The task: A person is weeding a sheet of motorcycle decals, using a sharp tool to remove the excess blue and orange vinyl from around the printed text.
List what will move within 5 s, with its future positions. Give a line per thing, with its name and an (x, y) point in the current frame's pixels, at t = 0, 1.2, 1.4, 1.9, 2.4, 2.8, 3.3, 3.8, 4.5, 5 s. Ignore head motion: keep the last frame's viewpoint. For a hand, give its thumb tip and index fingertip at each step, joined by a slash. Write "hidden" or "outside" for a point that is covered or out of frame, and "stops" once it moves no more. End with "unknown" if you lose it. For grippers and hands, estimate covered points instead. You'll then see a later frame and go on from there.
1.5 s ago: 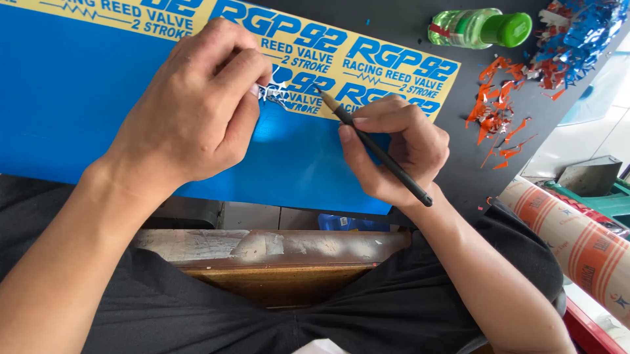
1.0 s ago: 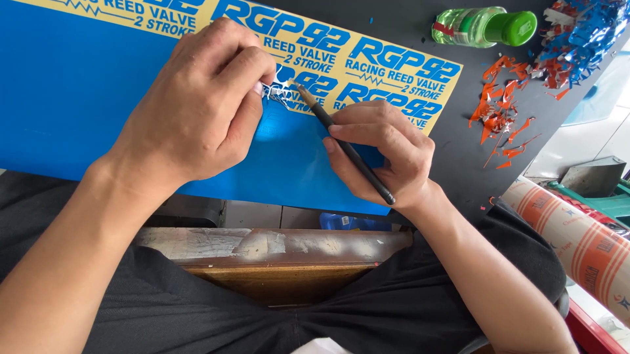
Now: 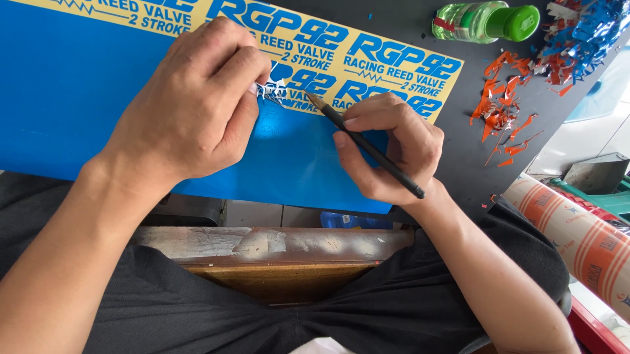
black craft knife: (364, 145) (353, 156) (355, 156) (353, 154) (353, 154) (352, 155) (353, 154) (354, 155) stops
left hand: (251, 78)/(260, 81) (251, 77)/(256, 76) (250, 76)/(257, 76) (247, 77)/(254, 79) (248, 78)/(253, 80) (247, 76)/(249, 80) (247, 77)/(249, 81) (247, 77)/(249, 81) (244, 76)/(247, 84) (246, 78)/(253, 83)
right hand: (339, 134)/(351, 128) (324, 147)/(342, 144) (326, 146)/(342, 146) stops

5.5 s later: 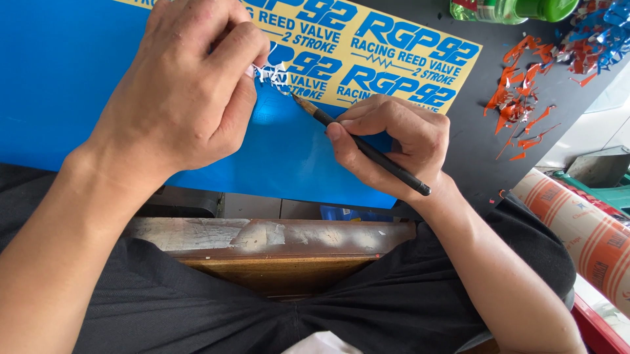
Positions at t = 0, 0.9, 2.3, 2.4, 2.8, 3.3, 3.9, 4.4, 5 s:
black craft knife: (361, 145) (364, 145) (364, 132) (359, 131) (345, 121) (348, 126) (369, 136) (359, 146) (356, 146)
left hand: (238, 59)/(245, 65) (237, 59)/(245, 65) (244, 60)/(246, 65) (242, 60)/(246, 65) (246, 58)/(254, 59) (243, 59)/(253, 60) (240, 61)/(251, 60) (231, 54)/(242, 55) (231, 56)/(233, 52)
right hand: (331, 133)/(345, 134) (331, 132)/(347, 134) (331, 125)/(350, 116) (331, 129)/(348, 113) (328, 125)/(332, 107) (330, 127)/(335, 115) (336, 125)/(360, 120) (328, 134)/(349, 133) (325, 139)/(349, 130)

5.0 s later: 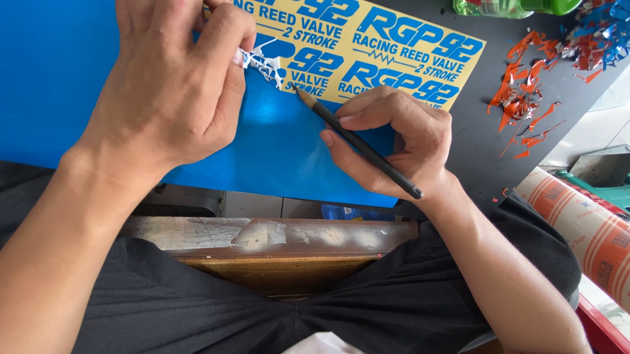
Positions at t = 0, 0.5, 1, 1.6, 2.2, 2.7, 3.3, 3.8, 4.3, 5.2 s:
black craft knife: (357, 143) (357, 136) (368, 130) (352, 137) (354, 139) (357, 137) (358, 139) (363, 139) (363, 139) (366, 136)
left hand: (230, 52)/(233, 47) (232, 49)/(234, 43) (232, 47)/(234, 40) (233, 49)/(232, 39) (228, 47)/(233, 41) (227, 47)/(229, 38) (218, 49)/(231, 40) (231, 45)/(228, 18) (230, 46)/(229, 16) (218, 45)/(222, 39)
right hand: (325, 135)/(350, 127) (327, 133)/(344, 122) (338, 126)/(362, 117) (325, 135)/(342, 124) (327, 135)/(342, 127) (327, 132)/(345, 123) (331, 132)/(350, 126) (335, 133)/(354, 127) (337, 131)/(357, 126) (340, 127)/(362, 122)

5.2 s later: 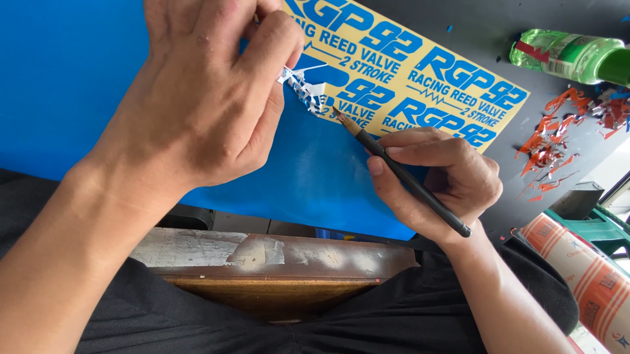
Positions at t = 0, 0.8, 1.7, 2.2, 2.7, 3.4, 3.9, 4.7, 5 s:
black craft knife: (402, 173) (401, 170) (402, 169) (402, 169) (401, 168) (402, 163) (405, 166) (387, 162) (389, 157)
right hand: (373, 160)/(399, 159) (370, 158)/(396, 157) (371, 156)/(397, 157) (372, 157)/(397, 157) (372, 157)/(396, 155) (374, 149)/(399, 152) (371, 151)/(396, 152) (366, 155)/(376, 153) (369, 148)/(378, 144)

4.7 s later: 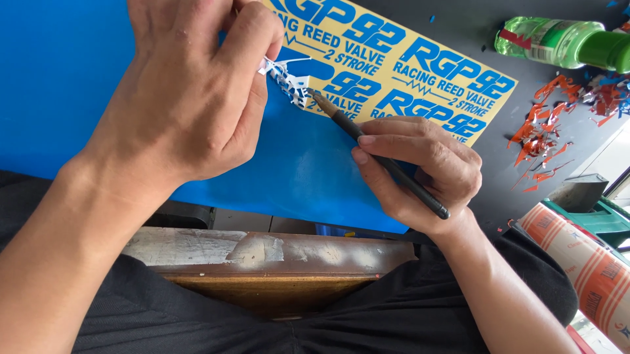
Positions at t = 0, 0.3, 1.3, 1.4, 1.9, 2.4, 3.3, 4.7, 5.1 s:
black craft knife: (378, 154) (380, 149) (377, 159) (379, 161) (381, 161) (382, 159) (380, 163) (380, 176) (372, 157)
crumpled strip of blue and white excess vinyl: (286, 81) (287, 80) (283, 81) (283, 81) (281, 80) (279, 79) (267, 73) (277, 93) (281, 90)
left hand: (243, 59)/(256, 53) (245, 58)/(255, 51) (234, 57)/(247, 52) (234, 51)/(249, 52) (234, 51)/(246, 51) (233, 54)/(246, 48) (214, 40)/(229, 43) (234, 79)/(248, 77) (240, 82)/(255, 79)
right hand: (357, 148)/(366, 145) (360, 141)/(369, 137) (355, 152)/(365, 148) (356, 155)/(366, 150) (358, 154)/(366, 150) (359, 151)/(366, 147) (355, 156)/(359, 152) (334, 130)/(350, 126) (331, 124)/(341, 115)

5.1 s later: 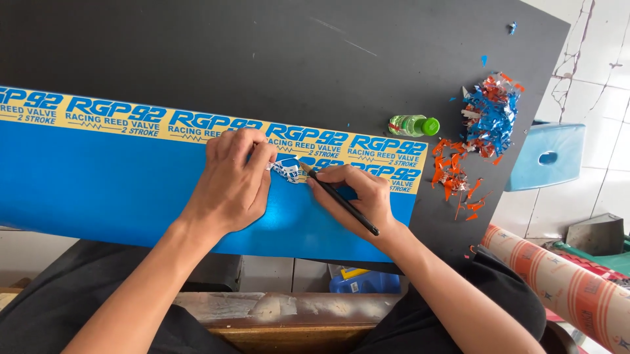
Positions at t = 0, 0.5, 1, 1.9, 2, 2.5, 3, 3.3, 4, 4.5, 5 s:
right hand: (314, 184)/(318, 178) (314, 181)/(321, 178) (314, 186)/(323, 186) (312, 189)/(318, 188) (311, 189)/(317, 188) (312, 193)/(318, 190) (312, 192)/(318, 191) (310, 196)/(314, 192) (311, 193)/(317, 192) (312, 193)/(318, 191) (317, 185)/(323, 183)

